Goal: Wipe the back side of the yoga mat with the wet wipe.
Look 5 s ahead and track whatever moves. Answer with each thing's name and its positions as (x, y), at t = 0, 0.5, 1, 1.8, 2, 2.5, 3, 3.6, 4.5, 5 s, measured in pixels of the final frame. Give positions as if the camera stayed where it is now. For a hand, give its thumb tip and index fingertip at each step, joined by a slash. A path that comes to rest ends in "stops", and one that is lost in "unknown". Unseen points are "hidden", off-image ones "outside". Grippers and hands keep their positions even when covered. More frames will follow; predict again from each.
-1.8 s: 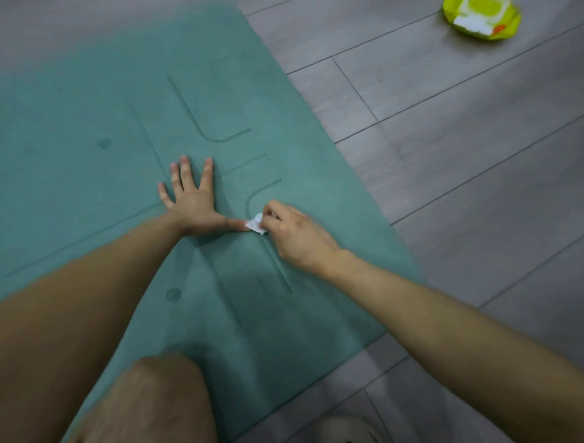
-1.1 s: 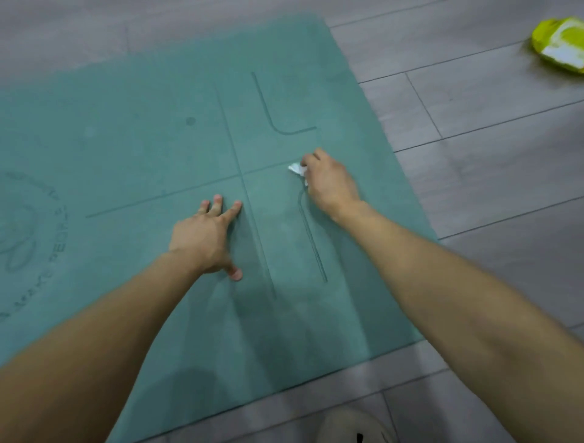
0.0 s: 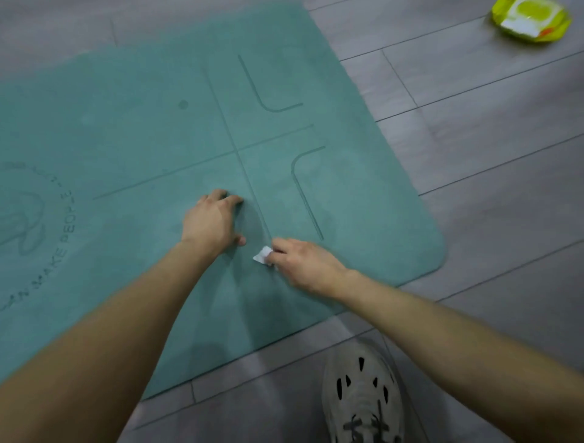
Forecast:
white wet wipe: (264, 256) (321, 218) (366, 218) (325, 280) (336, 277) (323, 274) (346, 253) (418, 218) (333, 193) (346, 143)
left hand: (245, 244)/(238, 199) (260, 281)/(255, 206) (259, 277)/(256, 205) (257, 274)/(259, 248) (257, 276)/(259, 249) (305, 271)/(304, 239) (330, 246)/(335, 180) (332, 246)/(340, 177) (319, 205)/(322, 154) (317, 196)/(310, 145)
right hand: (277, 260)/(272, 257) (334, 230)/(333, 227) (378, 227)/(376, 223) (342, 289)/(336, 282) (347, 288)/(343, 282) (333, 285)/(328, 281) (357, 263)/(350, 254) (419, 235)/(420, 222) (335, 210)/(332, 207) (355, 154)/(352, 145)

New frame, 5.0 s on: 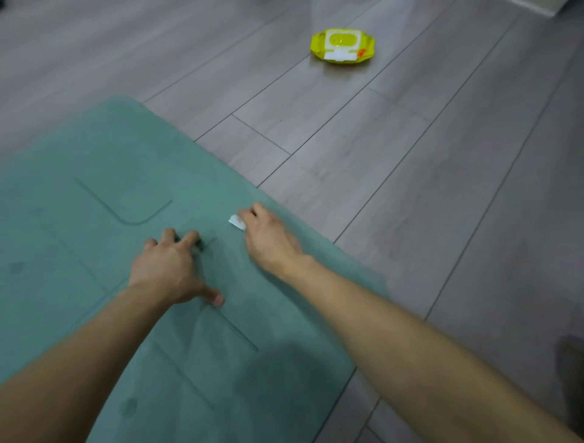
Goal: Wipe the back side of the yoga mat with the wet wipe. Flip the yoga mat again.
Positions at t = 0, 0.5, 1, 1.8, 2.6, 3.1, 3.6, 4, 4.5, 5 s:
green yoga mat: (100, 283) (173, 245) (151, 250) hidden hidden hidden hidden hidden hidden hidden
white wet wipe: (237, 222) (338, 230) (348, 271) hidden hidden hidden hidden hidden hidden hidden
left hand: (230, 300)/(199, 241) (284, 233)/(303, 217) (261, 226)/(264, 226) unknown
right hand: (253, 229)/(245, 220) (349, 228)/(346, 233) (342, 269)/(356, 277) unknown

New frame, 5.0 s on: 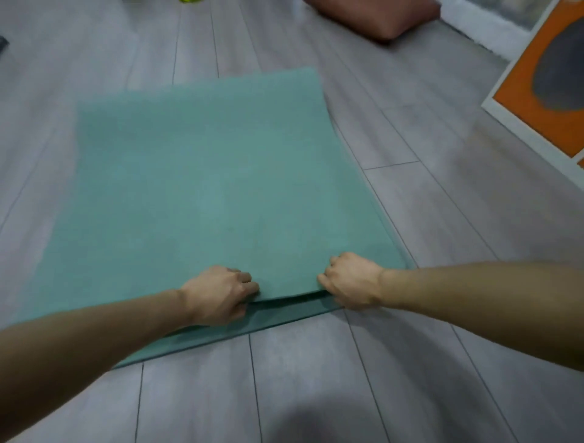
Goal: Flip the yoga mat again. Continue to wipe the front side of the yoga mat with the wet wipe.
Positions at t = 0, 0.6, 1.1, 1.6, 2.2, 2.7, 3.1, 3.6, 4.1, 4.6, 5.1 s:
green yoga mat: (210, 196) (214, 191) (217, 190) (302, 169) stops
white wet wipe: hidden hidden hidden (380, 262) (356, 285) (397, 274) (389, 263) (337, 279) (344, 261) (363, 238) (378, 246)
left hand: (244, 305)/(249, 294) (248, 322)/(248, 308) (256, 322)/(255, 311) (269, 331)/(267, 314) (323, 281)/(321, 222) (323, 281)/(324, 219) (324, 279)/(323, 219) (324, 279)/(323, 219) (325, 279)/(325, 218) (324, 279)/(324, 219) (319, 276)/(303, 237)
right hand: (341, 287)/(337, 284) (337, 292)/(336, 294) (345, 292)/(342, 293) (392, 267)/(383, 258) (367, 285)/(365, 285) (404, 267)/(401, 262) (390, 264)/(387, 258) (346, 289)/(334, 282) (348, 262)/(340, 261) (365, 235)/(361, 235) (382, 238)/(379, 234)

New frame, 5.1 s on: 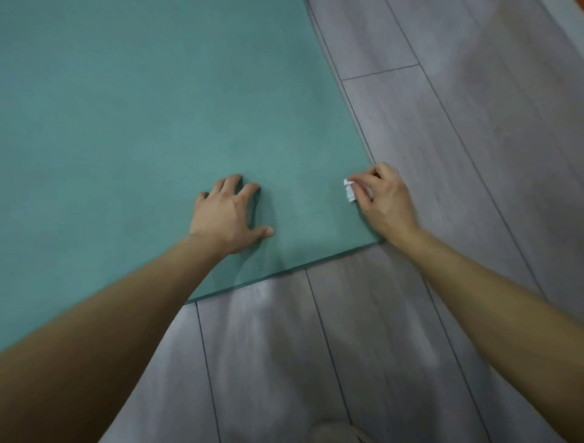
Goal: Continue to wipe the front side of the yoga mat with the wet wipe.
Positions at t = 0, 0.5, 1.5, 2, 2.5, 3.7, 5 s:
white wet wipe: (350, 190) (329, 141) (318, 134) (324, 204) (298, 210) (181, 275) (197, 208)
left hand: (277, 231)/(258, 181) (233, 244)/(190, 203) (222, 274)/(193, 205) (210, 270)/(177, 234) (191, 275)/(174, 239) (175, 278)/(152, 223) (138, 292)/(99, 244)
right hand: (356, 180)/(354, 175) (330, 131)/(334, 132) (323, 129)/(319, 129) (329, 203)/(326, 198) (302, 207)/(299, 203) (195, 277)/(187, 278) (200, 199)/(209, 198)

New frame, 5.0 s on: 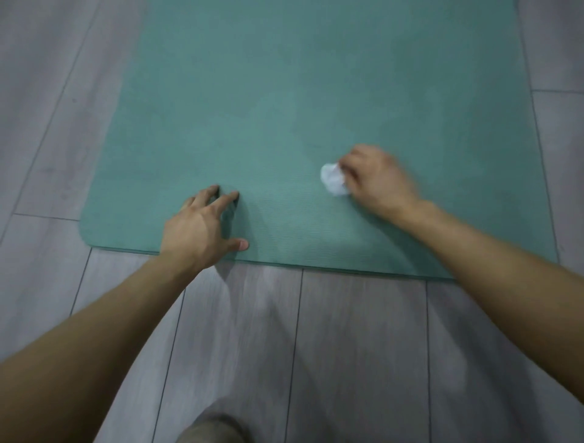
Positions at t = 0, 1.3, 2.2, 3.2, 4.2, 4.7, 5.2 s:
white wet wipe: (333, 179) (268, 212) (264, 203) (322, 179) (320, 131) (300, 137) (257, 136)
left hand: (253, 239)/(235, 182) (252, 245)/(237, 186) (177, 224)/(216, 193) (173, 231)/(196, 183) (157, 251)/(195, 183) (154, 246)/(168, 178) (135, 242)/(151, 188)
right hand: (342, 170)/(347, 173) (279, 219)/(272, 216) (271, 206)/(263, 204) (323, 186)/(323, 180) (321, 138)/(323, 139) (302, 145)/(299, 141) (258, 141)/(257, 138)

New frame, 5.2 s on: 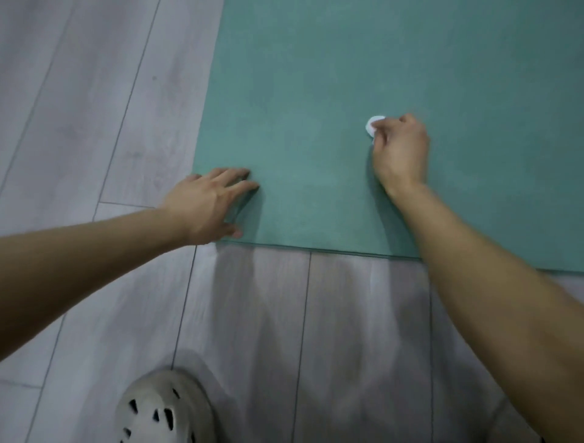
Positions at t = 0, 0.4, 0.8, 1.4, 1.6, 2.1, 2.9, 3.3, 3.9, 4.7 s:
white wet wipe: (374, 126) (362, 171) (238, 223) (277, 217) (311, 189) (275, 168) (236, 126) (201, 135) (269, 128) (204, 171)
left hand: (243, 235)/(258, 178) (247, 229)/(235, 174) (227, 239)/(242, 176) (213, 235)/(239, 174) (211, 235)/(230, 174) (212, 231)/(208, 160) (196, 232)/(187, 195) (195, 222)/(188, 199) (195, 222)/(187, 198) (177, 229)/(183, 198)
right hand: (378, 131)/(370, 129) (371, 177)/(364, 175) (250, 235)/(241, 229) (292, 224)/(285, 222) (319, 200)/(312, 195) (281, 174)/(275, 176) (238, 132)/(235, 134) (206, 147)/(205, 151) (273, 133)/(272, 131) (215, 176)/(208, 172)

